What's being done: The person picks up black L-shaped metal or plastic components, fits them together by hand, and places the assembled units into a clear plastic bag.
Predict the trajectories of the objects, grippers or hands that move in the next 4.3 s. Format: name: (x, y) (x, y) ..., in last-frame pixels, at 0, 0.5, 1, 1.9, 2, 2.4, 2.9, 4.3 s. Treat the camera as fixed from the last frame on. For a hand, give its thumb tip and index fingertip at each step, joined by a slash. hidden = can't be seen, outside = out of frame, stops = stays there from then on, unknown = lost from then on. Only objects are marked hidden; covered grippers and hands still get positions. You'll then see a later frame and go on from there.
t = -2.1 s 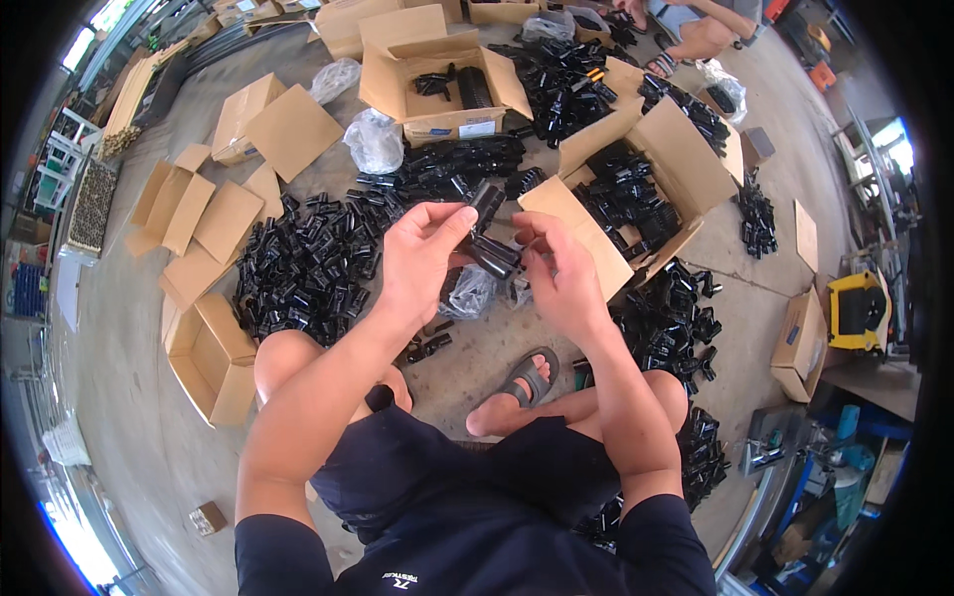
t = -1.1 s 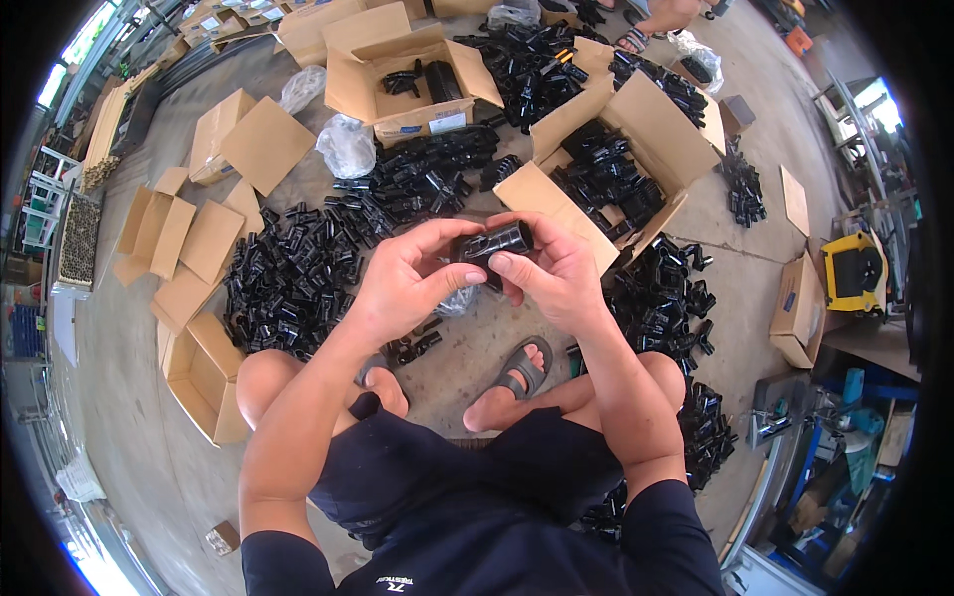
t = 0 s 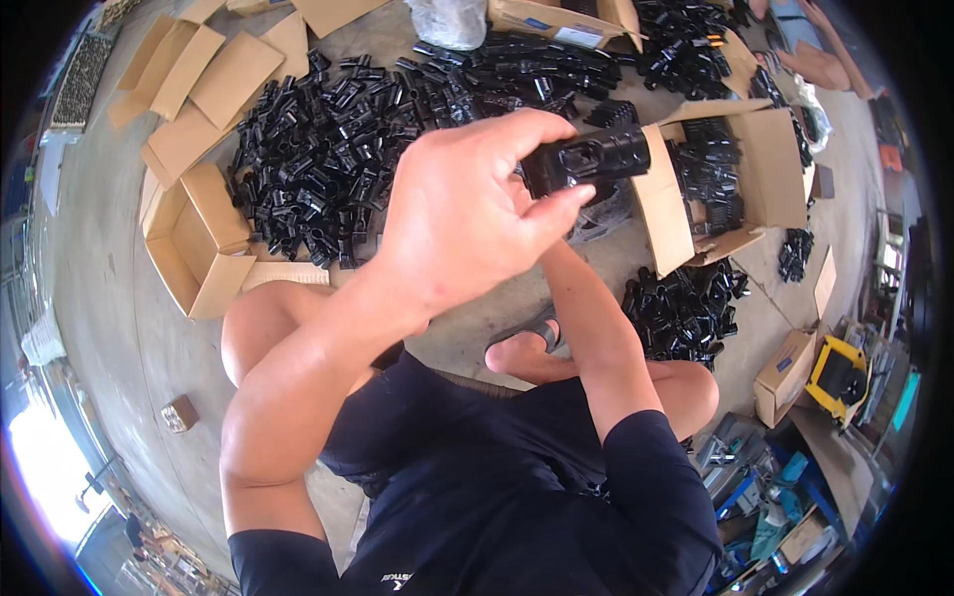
black L-shaped pipe joint: (584, 162) (555, 153) (609, 220) (627, 228) (628, 225) (645, 208) (658, 227) (584, 198)
left hand: (569, 197)/(560, 139) (535, 187)/(528, 127) (579, 234)/(597, 195) (604, 238)/(635, 205) (603, 235)/(632, 204) (629, 235)/(631, 193) (639, 246)/(654, 195) (565, 193)/(563, 162)
right hand: (500, 193)/(506, 194) (502, 194)/(506, 196) (683, 195)/(677, 174) (641, 244)/(647, 223) (642, 243)/(651, 217) (660, 248)/(671, 192) (667, 240)/(661, 205) (584, 200)/(585, 198)

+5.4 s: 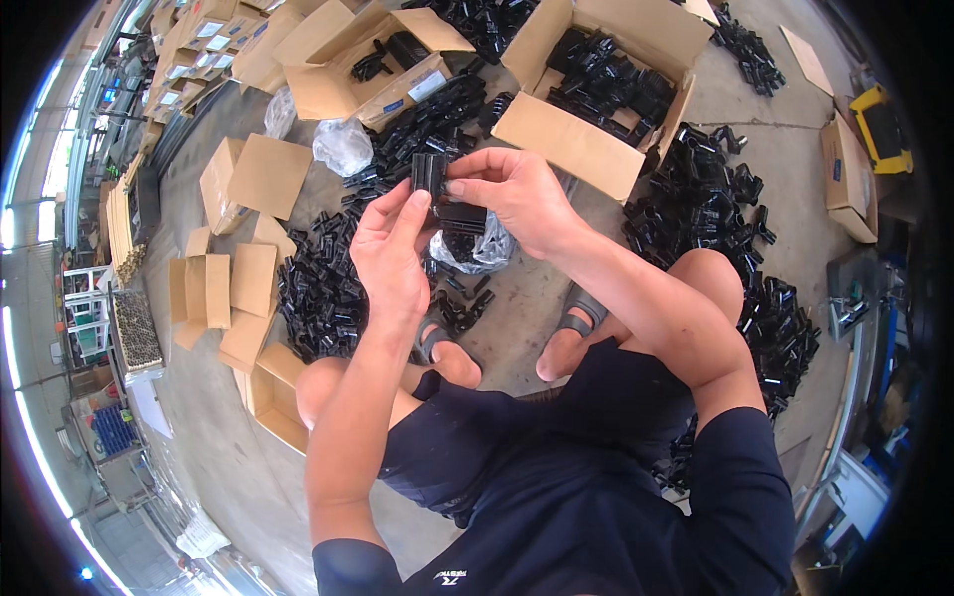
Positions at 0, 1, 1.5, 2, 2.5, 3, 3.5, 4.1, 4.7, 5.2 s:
black L-shaped pipe joint: (441, 191) (442, 181) (442, 180) (441, 179) (443, 180) (440, 182) (441, 182) (442, 185) (437, 164) (722, 217)
left hand: (417, 197)/(412, 183) (429, 193)/(419, 177) (429, 190)/(418, 176) (432, 193)/(420, 178) (428, 192)/(419, 175) (428, 194)/(416, 177) (427, 192)/(417, 175) (425, 195)/(416, 178) (400, 184)/(396, 163) (263, 566)/(405, 569)
right hand: (454, 185)/(449, 175) (455, 187)/(456, 188) (459, 187)/(463, 187) (458, 190)/(463, 187) (457, 190)/(463, 187) (456, 188)/(464, 186) (458, 190)/(465, 189) (456, 190)/(462, 187) (465, 197)/(468, 178) (720, 217)/(730, 225)

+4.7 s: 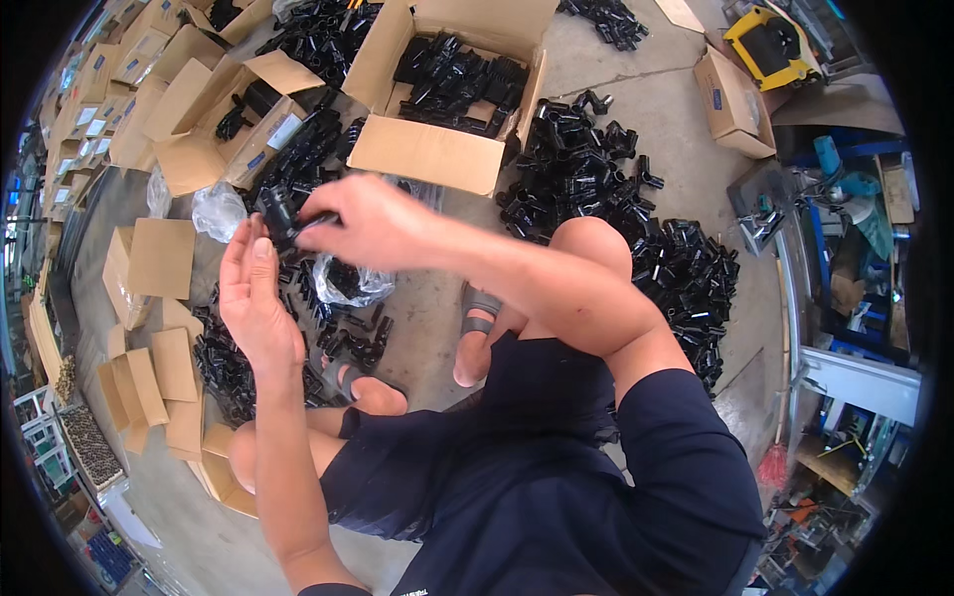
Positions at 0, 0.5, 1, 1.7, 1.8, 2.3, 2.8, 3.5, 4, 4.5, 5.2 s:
black L-shaped pipe joint: (283, 218) (596, 181) hidden hidden hidden hidden hidden hidden hidden hidden hidden
black L-shaped joint half: hidden hidden hidden (365, 311) (363, 318) (332, 320) (273, 323) (251, 311) (238, 293) (224, 258) (276, 266)
black L-shaped joint half: hidden hidden hidden hidden hidden hidden hidden (392, 149) (384, 168) (355, 209) (290, 239)
left hand: (254, 246)/(250, 225) outside outside/(161, 582) (232, 571)/(212, 507) (200, 525)/(178, 467) (236, 310)/(222, 267) (279, 345)/(261, 307) (254, 332)/(235, 311) (245, 308)/(223, 295) (221, 272)/(223, 270) (243, 274)/(260, 250)
right hand: (314, 242)/(316, 221) (593, 181)/(606, 186) (491, 175)/(499, 161) (380, 317)/(383, 312) (378, 320)/(383, 318) (379, 313)/(380, 304) (295, 324)/(296, 320) (385, 160)/(389, 164) (383, 179)/(391, 184) (361, 206)/(370, 198) (297, 247)/(285, 213)

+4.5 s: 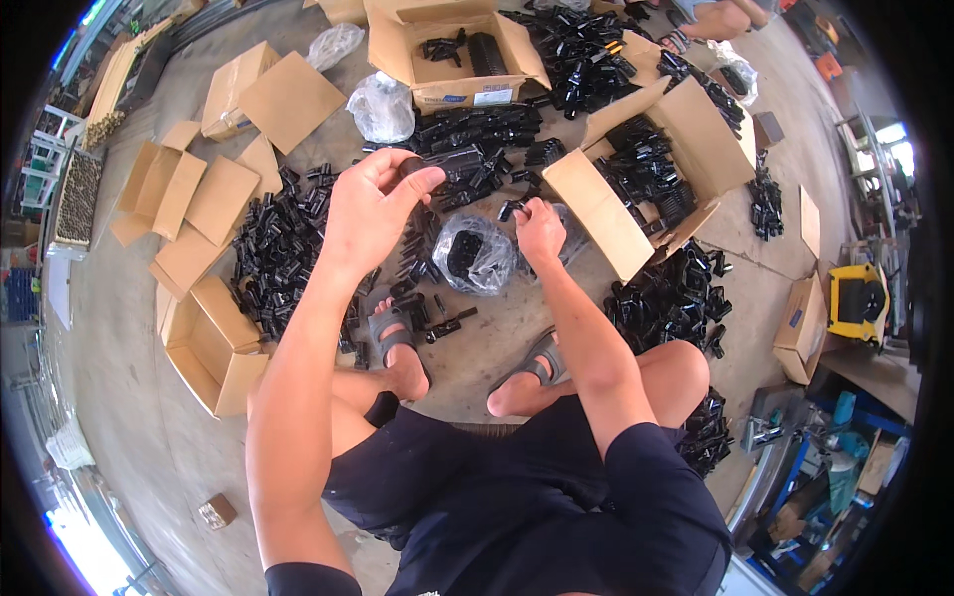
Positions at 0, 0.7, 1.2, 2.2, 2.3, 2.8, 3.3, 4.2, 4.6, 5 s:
black L-shaped joint half: (444, 165) (516, 223) (545, 248) (547, 237) (531, 218) (475, 174) (456, 183) (518, 228) (520, 227) (518, 201)
black L-shaped joint half: (513, 209) (568, 221) (563, 220) (557, 222) (540, 203) (479, 172) (459, 178) (523, 224) (523, 225) (523, 197)
left hand: (436, 175)/(428, 173) (494, 205)/(505, 195) (536, 228)/(537, 207) (534, 241)/(533, 214) (522, 222)/(519, 194) (470, 203)/(451, 159) (449, 207)/(433, 165) (513, 243)/(515, 206) (521, 239)/(525, 202) (518, 228)/(504, 196)
right hand: (520, 211)/(532, 211) (575, 234)/(576, 196) (580, 238)/(585, 182) (596, 223)/(578, 184) (570, 195)/(558, 189) (467, 251)/(470, 248) (458, 261)/(460, 255) (559, 234)/(555, 219) (555, 232)/(548, 217) (563, 215)/(572, 166)

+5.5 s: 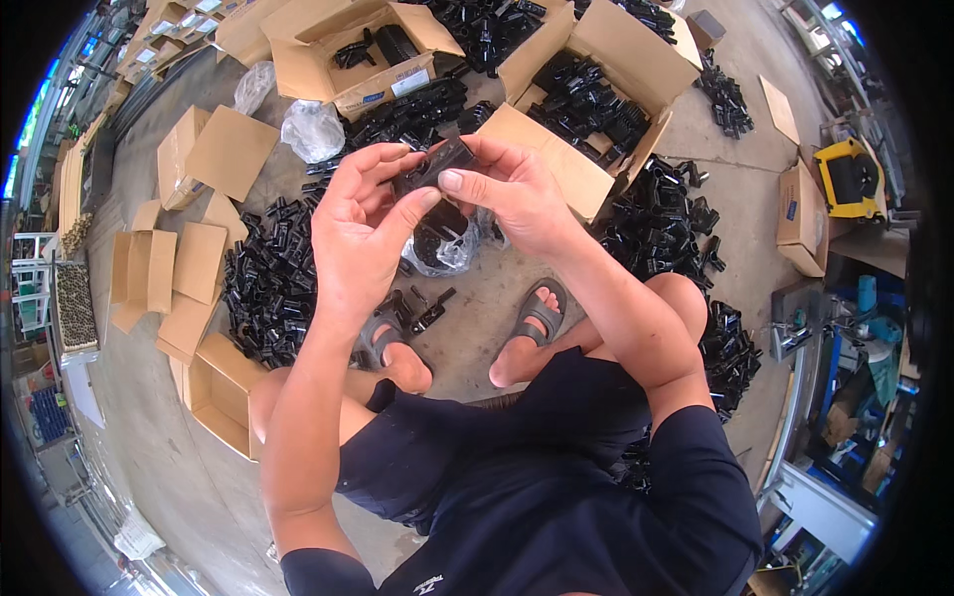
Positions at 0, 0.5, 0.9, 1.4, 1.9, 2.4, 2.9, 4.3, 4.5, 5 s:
black L-shaped joint half: (435, 182) (453, 188) (409, 170) (378, 176) (373, 164) (370, 140) (412, 276) (450, 258) stops
black L-shaped joint half: (440, 170) (456, 175) (414, 164) (383, 169) (379, 157) (377, 135) (418, 276) (455, 255) stops
left hand: (428, 192)/(414, 153) (439, 196)/(431, 172) (388, 178)/(377, 157) (357, 189)/(345, 171) (351, 173)/(338, 158) (347, 145)/(333, 135) (396, 291)/(387, 281) (439, 268)/(426, 254) stops
right hand: (446, 180)/(435, 157) (456, 174)/(445, 167) (503, 189)/(508, 186) (501, 210)/(503, 209) (502, 222)/(501, 216) (452, 192)/(455, 184) (482, 243)/(471, 234) (464, 253)/(458, 251) (463, 256)/(457, 254) (463, 263)/(461, 260)

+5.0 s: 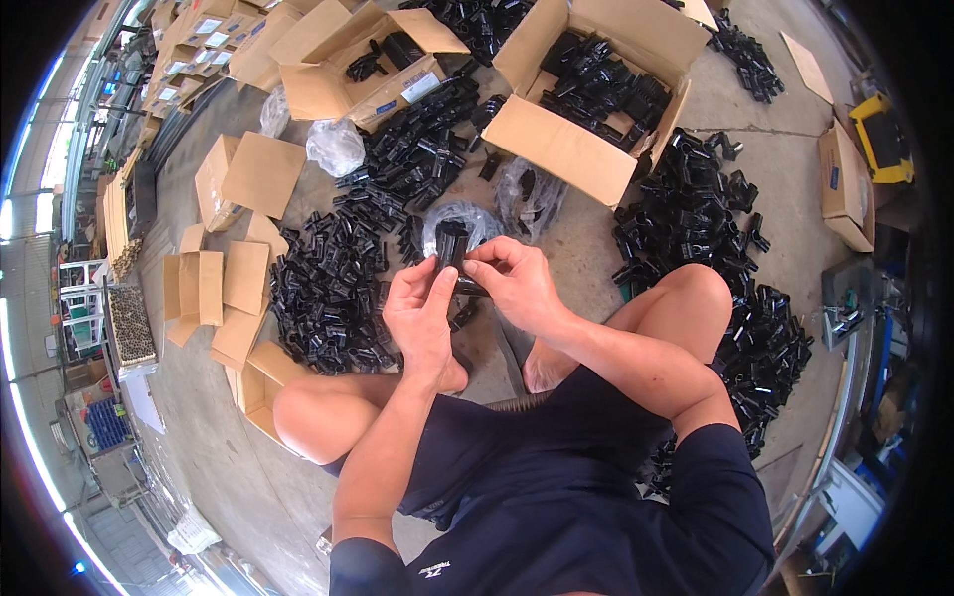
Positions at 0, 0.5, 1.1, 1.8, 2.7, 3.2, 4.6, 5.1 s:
left hand: (449, 275)/(436, 261) (448, 273)/(436, 259) (449, 272)/(437, 261) (451, 271)/(439, 260) (447, 267)/(437, 256) (447, 267)/(435, 256) (445, 265)/(435, 255) (415, 258)/(415, 251)
right hand: (470, 266)/(470, 263) (471, 270)/(470, 266) (469, 264)/(468, 262) (473, 265)/(476, 261) (472, 264)/(477, 262) (471, 264)/(475, 260) (473, 261)/(477, 258) (493, 282)/(451, 260)

